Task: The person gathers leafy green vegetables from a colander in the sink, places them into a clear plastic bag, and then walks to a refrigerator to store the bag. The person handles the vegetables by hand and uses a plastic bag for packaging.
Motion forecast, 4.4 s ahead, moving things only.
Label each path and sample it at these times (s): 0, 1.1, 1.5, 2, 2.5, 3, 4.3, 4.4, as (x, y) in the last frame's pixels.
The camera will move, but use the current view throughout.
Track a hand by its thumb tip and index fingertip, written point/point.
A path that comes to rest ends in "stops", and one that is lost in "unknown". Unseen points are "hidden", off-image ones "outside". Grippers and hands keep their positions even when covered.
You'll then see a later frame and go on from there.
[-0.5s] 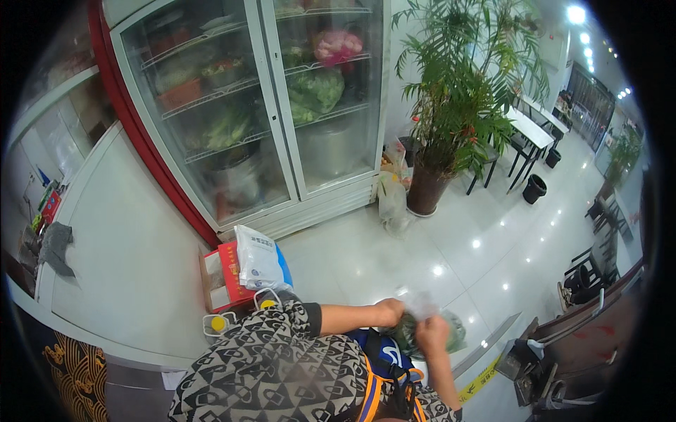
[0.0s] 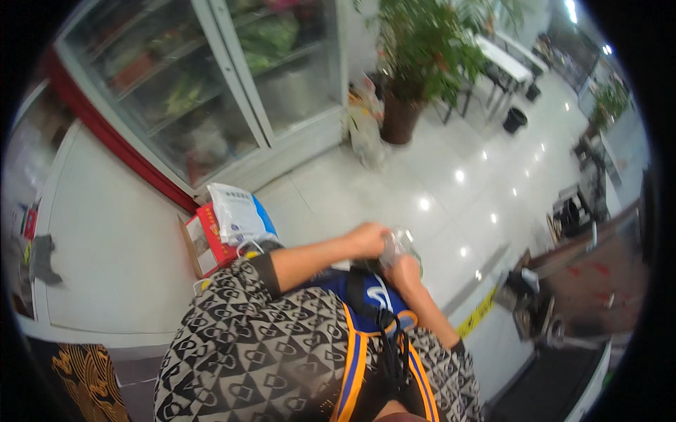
clear plastic bag of leafy greens: (399, 253) (363, 228) (359, 220) (355, 180) (299, 163) (308, 143) (253, 166) (254, 168)
glass refrigerator door: (290, 47) (290, 47) (290, 47) (290, 47) (290, 47) (290, 47) outside outside
left hand: (388, 244)/(389, 242) (366, 216)/(362, 190) (344, 210)/(349, 205) (345, 181)/(346, 167) (294, 168)/(285, 158) (271, 154)/(263, 151) (230, 161)/(229, 154) (231, 165)/(230, 157)
right hand: (385, 267)/(391, 264) (376, 224)/(379, 220) (363, 212)/(370, 208) (337, 201)/(335, 200) (314, 157)/(315, 163) (287, 163)/(287, 163) (253, 31)/(250, 23) (254, 31)/(250, 23)

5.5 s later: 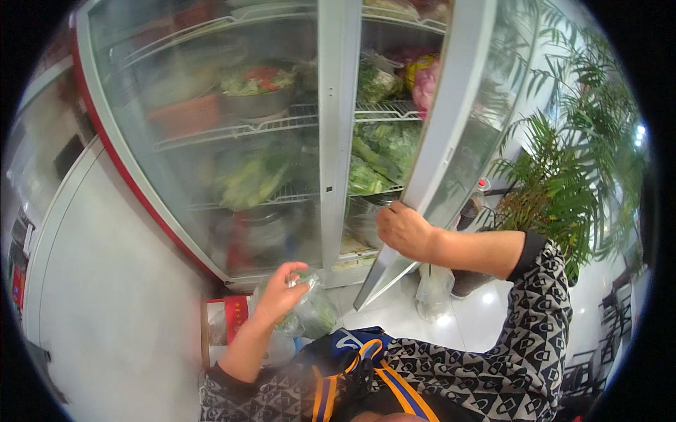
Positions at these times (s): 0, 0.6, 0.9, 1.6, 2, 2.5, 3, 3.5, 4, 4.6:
clear plastic bag of leafy greens: (306, 309) (368, 273) (377, 258) (400, 170) (371, 174) (353, 184) (336, 195) (365, 158) (406, 115) (367, 82)
glass refrigerator door: (470, 132) (528, 147) stops
small plastic bag of green herbs: (377, 79) (377, 79) (377, 79) (376, 76) (366, 78) (367, 56) (363, 51) (350, 64) (364, 57) (384, 49)
left hand: (306, 288)/(304, 270) (369, 234)/(408, 216) (398, 199)/(417, 181) (376, 154)/(384, 133) (340, 169)/(342, 141) (322, 181)/(323, 150) (308, 197)/(309, 168) (342, 157)/(347, 131) (404, 44)/(402, 37) (368, 40)/(366, 38)
right hand: (397, 236)/(394, 232) (390, 273)/(377, 268) (402, 275)/(368, 270) (352, 75)/(373, 46) (357, 88)/(364, 65) (378, 51)/(372, 55) (351, 54)/(369, 61) (339, 75)/(340, 69) (442, 168)/(403, 164) (388, 98)/(378, 102)

